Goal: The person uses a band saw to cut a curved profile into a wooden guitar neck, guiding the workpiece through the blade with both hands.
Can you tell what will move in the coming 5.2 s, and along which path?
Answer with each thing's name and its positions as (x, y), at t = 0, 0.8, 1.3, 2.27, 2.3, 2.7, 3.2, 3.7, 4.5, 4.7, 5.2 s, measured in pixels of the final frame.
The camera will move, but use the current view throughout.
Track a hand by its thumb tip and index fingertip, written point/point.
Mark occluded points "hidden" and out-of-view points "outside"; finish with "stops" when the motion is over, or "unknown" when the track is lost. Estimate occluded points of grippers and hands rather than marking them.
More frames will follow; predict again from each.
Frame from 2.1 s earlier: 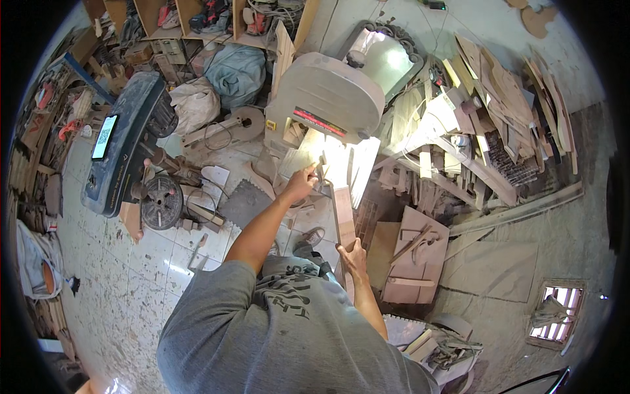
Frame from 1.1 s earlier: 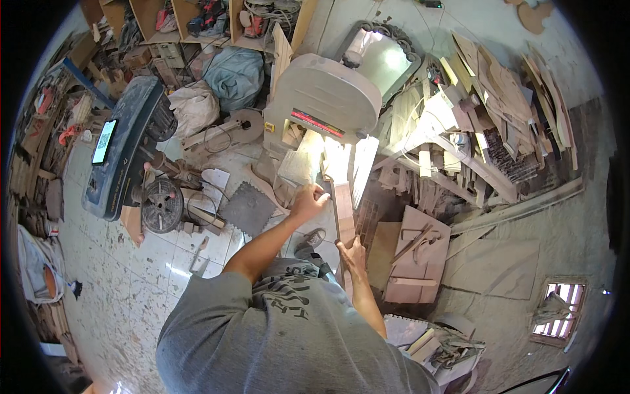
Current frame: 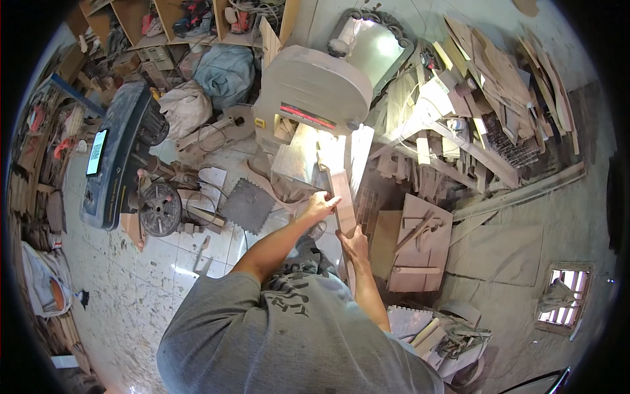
shaped wooden guitar neck with pointed headstock: (343, 200) (346, 201) (351, 198) (354, 196) (354, 196) (354, 194) (354, 192) (353, 190) (354, 184) stops
left hand: (340, 197)/(334, 202) (343, 201)/(336, 208) (348, 199)/(340, 205) (350, 197)/(341, 203) (350, 197)/(341, 203) (350, 196)/(342, 201) (351, 193)/(342, 200) (350, 191)/(342, 198) (351, 185)/(343, 192) (351, 184)/(344, 191) (352, 189)/(345, 183)
right hand: (337, 232)/(354, 228) (341, 235)/(355, 231) (347, 232)/(361, 228) (354, 227)/(366, 222) (354, 227)/(366, 222) (354, 226)/(366, 222) (355, 224)/(367, 220) (354, 222)/(367, 219) (354, 218)/(368, 214) (354, 217)/(368, 214) (354, 211)/(369, 211)

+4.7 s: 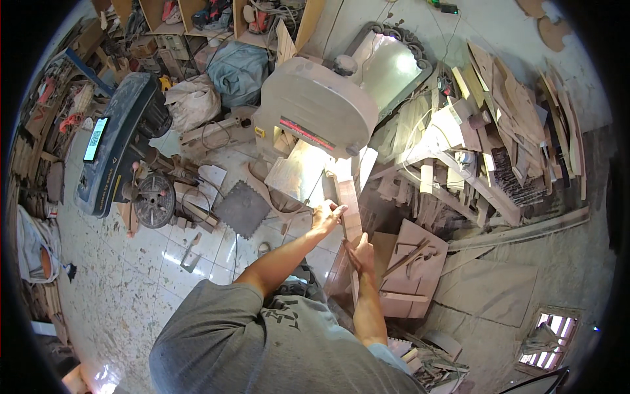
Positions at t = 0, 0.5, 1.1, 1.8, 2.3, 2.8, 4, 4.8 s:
shaped wooden guitar neck with pointed headstock: (349, 206) (351, 202) (357, 205) (347, 234) (345, 246) (351, 246) (288, 225) (282, 202)
left hand: (346, 206)/(338, 212) (346, 211)/(340, 204) (335, 220)/(332, 215) (315, 229)/(313, 231) (310, 230)/(309, 230) (309, 232)/(308, 232) (246, 256)/(249, 233) (239, 231)/(243, 209)
right hand: (344, 240)/(360, 239) (345, 234)/(361, 235) (348, 231)/(366, 230) (338, 265)/(352, 262) (330, 278)/(340, 273) (330, 279)/(341, 275) (326, 227)/(322, 226) (351, 193)/(354, 185)

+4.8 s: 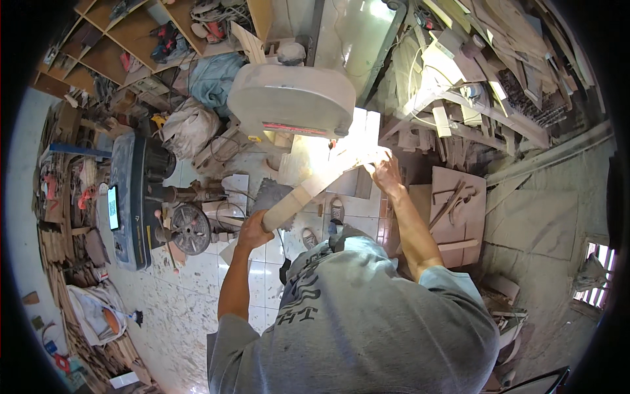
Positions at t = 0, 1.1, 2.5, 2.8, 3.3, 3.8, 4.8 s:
shaped wooden guitar neck with pointed headstock: (301, 195) (299, 188) (301, 181) (305, 183) (325, 214) (330, 232) (318, 240)
left hand: (271, 234)/(268, 212) (268, 229)/(265, 205) (274, 223)/(269, 201) (277, 225)/(275, 202) (286, 252)/(288, 228) (294, 215)/(295, 208) (270, 145)/(261, 136)
right hand: (366, 164)/(366, 154) (363, 156)/(361, 150) (363, 150)/(364, 141) (367, 151)/(368, 143) (387, 198)/(391, 175) (401, 244)/(407, 222) (395, 270)/(408, 253)

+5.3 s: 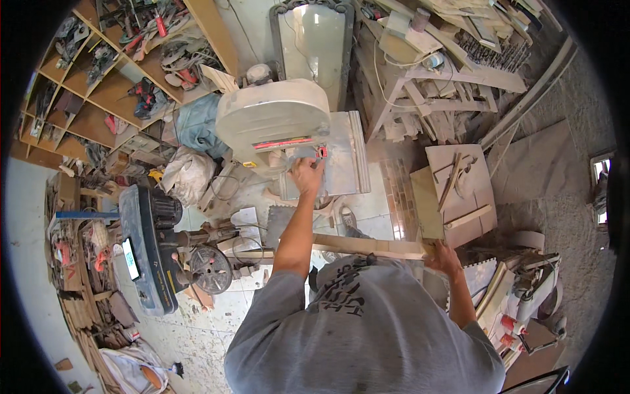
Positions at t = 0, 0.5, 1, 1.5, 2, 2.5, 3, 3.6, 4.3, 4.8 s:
shaped wooden guitar neck with pointed headstock: (345, 245) (348, 246) (350, 246) (348, 244) (349, 246) (356, 259) (404, 285) (476, 323) (470, 321) (470, 321)
left hand: (322, 163)/(314, 163) (320, 158)/(314, 159) (312, 152)/(308, 155) (299, 152)/(295, 154) (293, 146)/(287, 148) (318, 234)/(315, 223) (346, 270)/(357, 251) (428, 280)/(442, 266) (407, 279)/(422, 268) (390, 287)/(403, 271)
right hand: (425, 260)/(434, 240) (425, 262)/(434, 243) (424, 266)/(434, 247) (424, 267)/(433, 247) (424, 271)/(436, 255) (424, 274)/(436, 256) (435, 312)/(451, 296) (442, 363)/(454, 370) (434, 380)/(431, 383) outside

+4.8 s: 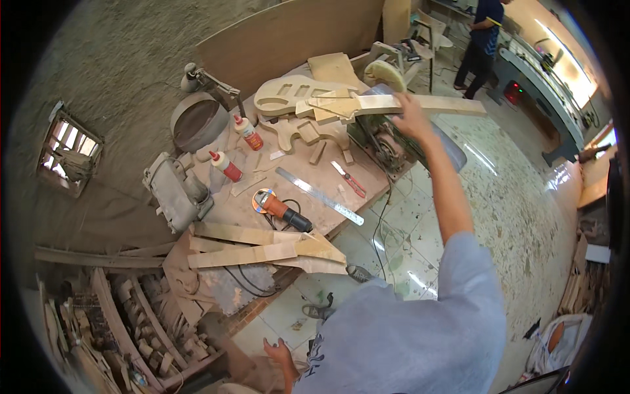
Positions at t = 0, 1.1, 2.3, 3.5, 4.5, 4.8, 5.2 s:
guitar neck blank with wide blocky headstock: (384, 103) (333, 186) outside outside outside stops
left hand: (282, 340)/(264, 338) (278, 328)/(267, 327) outside outside outside stops
right hand: (394, 117)/(395, 93) (370, 187)/(353, 163) (270, 374)/(250, 372) outside/(264, 393) outside stops

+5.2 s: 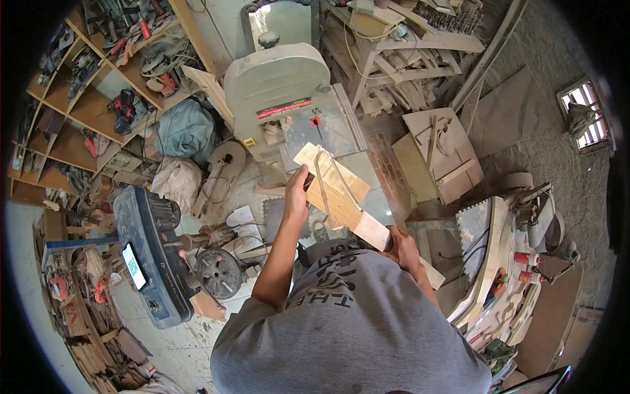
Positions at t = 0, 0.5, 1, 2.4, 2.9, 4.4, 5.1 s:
guitar neck blank with wide blocky headstock: (369, 229) (371, 230) (371, 226) (365, 215) (364, 199) (360, 189) (359, 186)
left hand: (305, 166)/(314, 168) (307, 170)/(316, 169) (305, 169)/(318, 166) (314, 188)/(307, 175) (318, 180)/(315, 165) (264, 156)/(245, 148) (312, 156)/(296, 139)
right hand: (378, 253)/(388, 231) (378, 252)/(387, 229) (378, 251)/(388, 230) (366, 237)/(383, 226) (366, 219)/(382, 209) (365, 208)/(377, 194) (366, 207)/(377, 192)

